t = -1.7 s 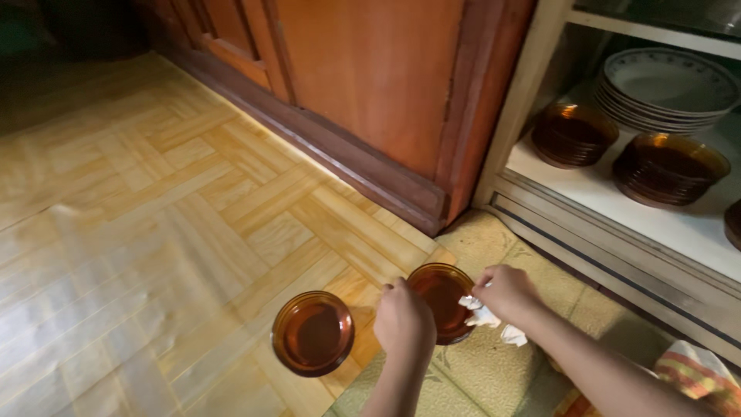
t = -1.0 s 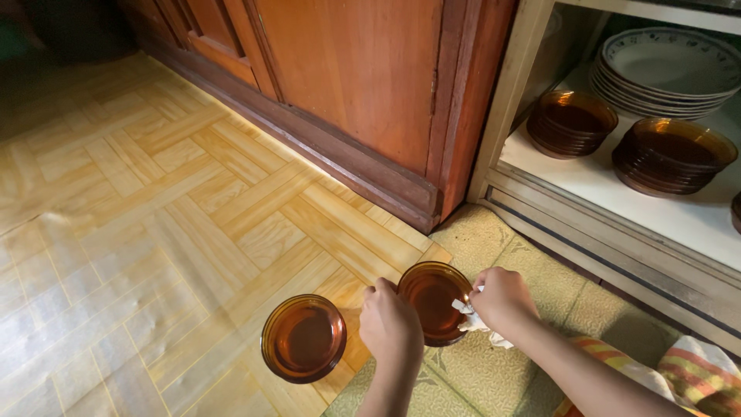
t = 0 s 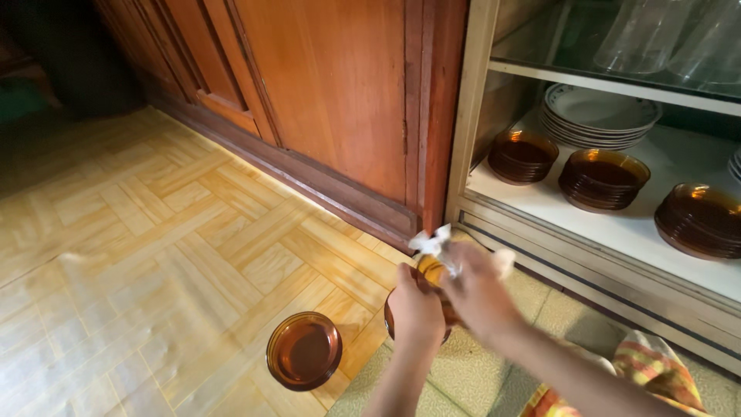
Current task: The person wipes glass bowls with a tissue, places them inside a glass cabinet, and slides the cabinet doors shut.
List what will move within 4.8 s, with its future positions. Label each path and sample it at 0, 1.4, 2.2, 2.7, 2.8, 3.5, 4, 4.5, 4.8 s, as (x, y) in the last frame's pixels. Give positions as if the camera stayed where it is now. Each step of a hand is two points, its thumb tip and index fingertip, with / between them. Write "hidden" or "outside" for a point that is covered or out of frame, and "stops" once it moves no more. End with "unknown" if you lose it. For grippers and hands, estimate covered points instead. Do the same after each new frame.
crumpled white tissue: (435, 243) (463, 201) (431, 308) (344, 308) (342, 314) (344, 342) stops
amber glass bowl: (446, 278) (452, 260) (382, 266) (297, 308) (296, 316) (304, 347) stops
left hand: (419, 280)/(416, 275) (420, 281)/(421, 283) (363, 289)/(352, 284) (275, 326)/(269, 320) (269, 329)/(266, 326) (274, 345)/(271, 361) (274, 346)/(273, 363) stops
right hand: (450, 267)/(453, 252) (494, 234)/(466, 231) (432, 237)/(404, 275) (342, 279)/(350, 288) (333, 289)/(345, 296) (338, 321)/(345, 322) stops

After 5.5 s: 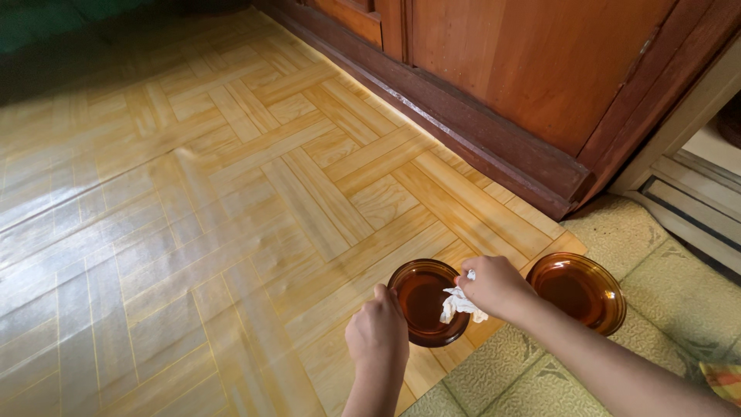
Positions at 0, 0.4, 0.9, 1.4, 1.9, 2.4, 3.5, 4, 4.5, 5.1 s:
crumpled white tissue: (462, 305) (464, 301) (578, 291) (610, 315) (600, 321) (627, 291) (730, 286) (724, 205) (623, 188) (592, 199)
amber glass bowl: (575, 294) (575, 294) (575, 294) (575, 294) (573, 292) (592, 287) (659, 282) (732, 289) (669, 253) (562, 266)
left hand: (392, 289)/(386, 308) (396, 288)/(380, 301) (513, 262)/(494, 258) (537, 281)/(527, 280) (531, 283)/(527, 281) (539, 281)/(540, 270) (584, 243)/(579, 246) (662, 250)/(665, 264) (622, 223)/(626, 235) (519, 234)/(527, 241)
right hand: (458, 279)/(466, 281) (459, 275)/(469, 270) (578, 259)/(579, 259) (612, 291)/(615, 291) (605, 298)/(603, 290) (631, 263)/(625, 278) (686, 298)/(670, 284) (723, 252)/(712, 205) (651, 202)/(613, 197) (596, 222)/(585, 230)

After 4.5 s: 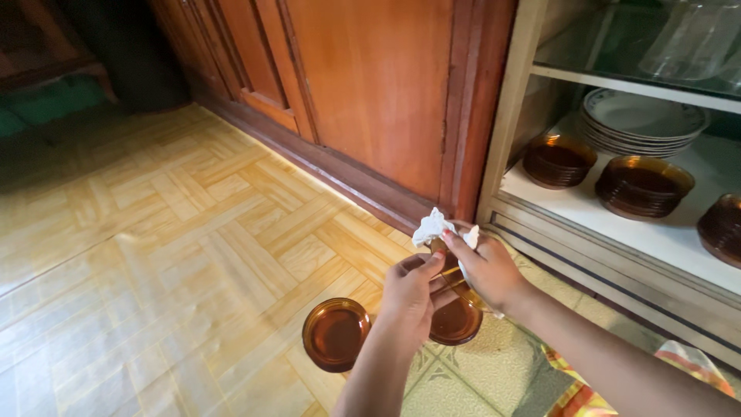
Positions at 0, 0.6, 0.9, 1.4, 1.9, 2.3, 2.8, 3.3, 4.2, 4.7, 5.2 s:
crumpled white tissue: (438, 228) (432, 237) (417, 239) (438, 314) (435, 332) (446, 348) (450, 347) (419, 339) (411, 341) stops
amber glass bowl: (454, 266) (400, 285) (416, 292) (381, 289) (383, 293) (391, 311) (393, 312) (358, 316) (343, 334) stops
left hand: (438, 252)/(444, 259) (379, 268)/(387, 273) (390, 269)/(400, 275) (364, 306)/(365, 304) (355, 359)/(353, 353) (353, 362)/(356, 365) (357, 358)/(359, 359) (324, 320)/(326, 323) (306, 341)/(311, 336) (307, 344)/(308, 337) (315, 338)/(303, 334)
right hand: (449, 235)/(437, 234) (434, 253)/(436, 259) (420, 256)/(413, 242) (400, 266)/(405, 278) (410, 286)/(412, 292) (415, 302)/(418, 307) (416, 302)/(417, 307) (384, 303)/(393, 313) (369, 324)/(393, 318) (368, 327)/(394, 320) (370, 318)/(397, 324)

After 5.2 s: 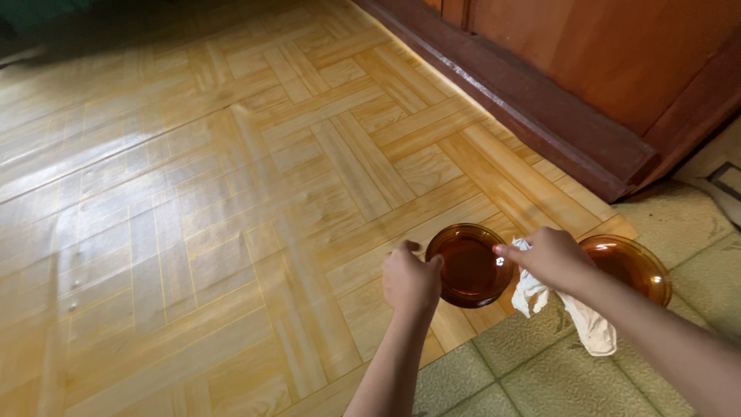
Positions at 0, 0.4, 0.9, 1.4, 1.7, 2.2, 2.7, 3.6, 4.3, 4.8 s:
crumpled white tissue: (549, 292) (636, 279) (648, 290) (653, 293) (721, 204) (685, 195) outside (626, 263) (523, 288) (525, 289)
amber glass bowl: (619, 273) (619, 273) (619, 273) (629, 266) (692, 270) (712, 237) (735, 216) (552, 217) (467, 254) (468, 258)
left hand: (435, 260)/(420, 251) (549, 232)/(532, 216) (575, 266)/(568, 258) (583, 254)/(582, 239) (632, 249)/(614, 233) (649, 224)/(646, 211) (644, 225)/(637, 209) (497, 220)/(492, 203) (431, 251)/(423, 239) (435, 255)/(426, 249)
right hand: (499, 254)/(531, 269) (624, 223)/(624, 248) (663, 277)/(662, 273) (667, 273)/(663, 273) (720, 209)/outside (707, 254)/(675, 245) outside (609, 204)/(598, 219) (503, 246)/(520, 248) (503, 248)/(521, 249)

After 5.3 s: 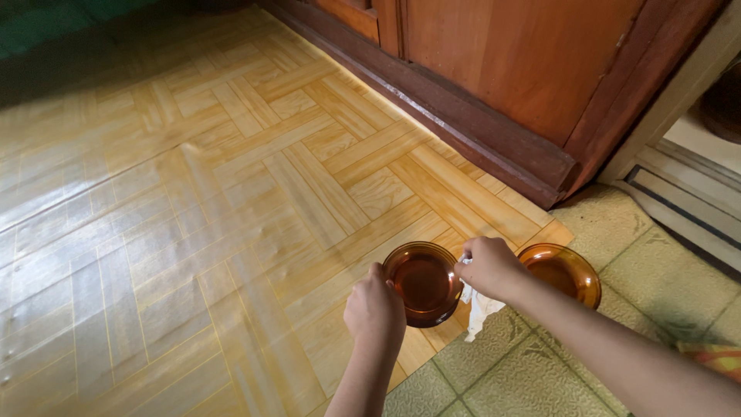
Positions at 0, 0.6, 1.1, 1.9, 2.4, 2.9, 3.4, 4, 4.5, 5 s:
crumpled white tissue: (479, 305) (587, 267) (551, 282) (640, 278) (590, 252) (619, 269) outside (689, 174) (662, 232) (505, 254)
amber glass bowl: (557, 279) (557, 279) (557, 279) (558, 276) (622, 258) (638, 260) (712, 261) (687, 253) (595, 196) (443, 241)
left hand: (391, 281)/(382, 278) (506, 256)/(493, 256) (516, 284)/(506, 282) (523, 282)/(526, 293) (570, 264)/(568, 264) (590, 253)/(576, 258) (661, 232)/(655, 237) (695, 229)/(688, 233) (621, 241)/(624, 225) (402, 241)/(404, 243)
right hand: (458, 266)/(471, 265) (580, 235)/(578, 240) (549, 292)/(546, 289) (639, 281)/(640, 270) (601, 277)/(585, 273) (643, 309)/(621, 285) outside/(729, 220) (726, 201)/(677, 195) (630, 184)/(611, 201) (467, 237)/(493, 249)

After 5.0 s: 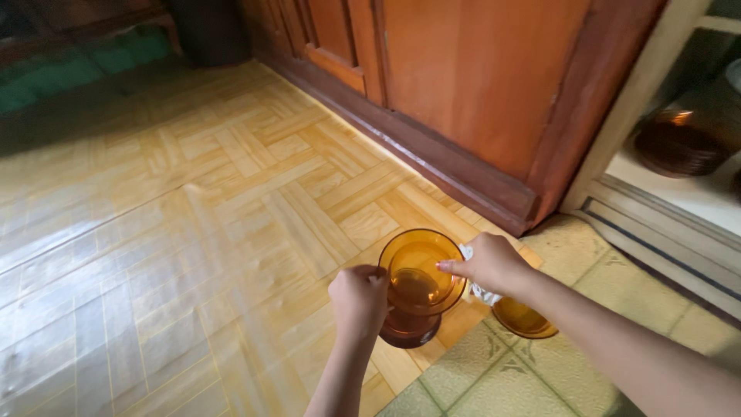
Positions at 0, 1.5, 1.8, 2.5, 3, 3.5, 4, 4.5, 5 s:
crumpled white tissue: (478, 281) (467, 288) (524, 274) (524, 334) (593, 253) (534, 209) (469, 224) (435, 265) (433, 274)
amber glass bowl: (423, 271) (405, 301) (405, 301) (405, 301) (405, 301) (405, 301) (405, 301) hidden hidden
amber glass bowl: (527, 310) (527, 310) (527, 310) (526, 299) (561, 292) (530, 260) (438, 256) (409, 293) (407, 300)
left hand: (385, 272)/(388, 274) (364, 309)/(361, 306) (415, 272)/(403, 258) (496, 308)/(490, 311) (528, 267)/(524, 277) (520, 240)/(520, 244) (406, 255)/(400, 256) (376, 282)/(368, 285) (375, 294)/(366, 298)
right hand: (444, 267)/(468, 277) (445, 276)/(460, 290) (508, 259)/(517, 270) (526, 343)/(497, 296) (570, 262)/(571, 260) (536, 222)/(525, 202) (460, 241)/(462, 243) (432, 276)/(443, 283) (439, 286)/(445, 286)

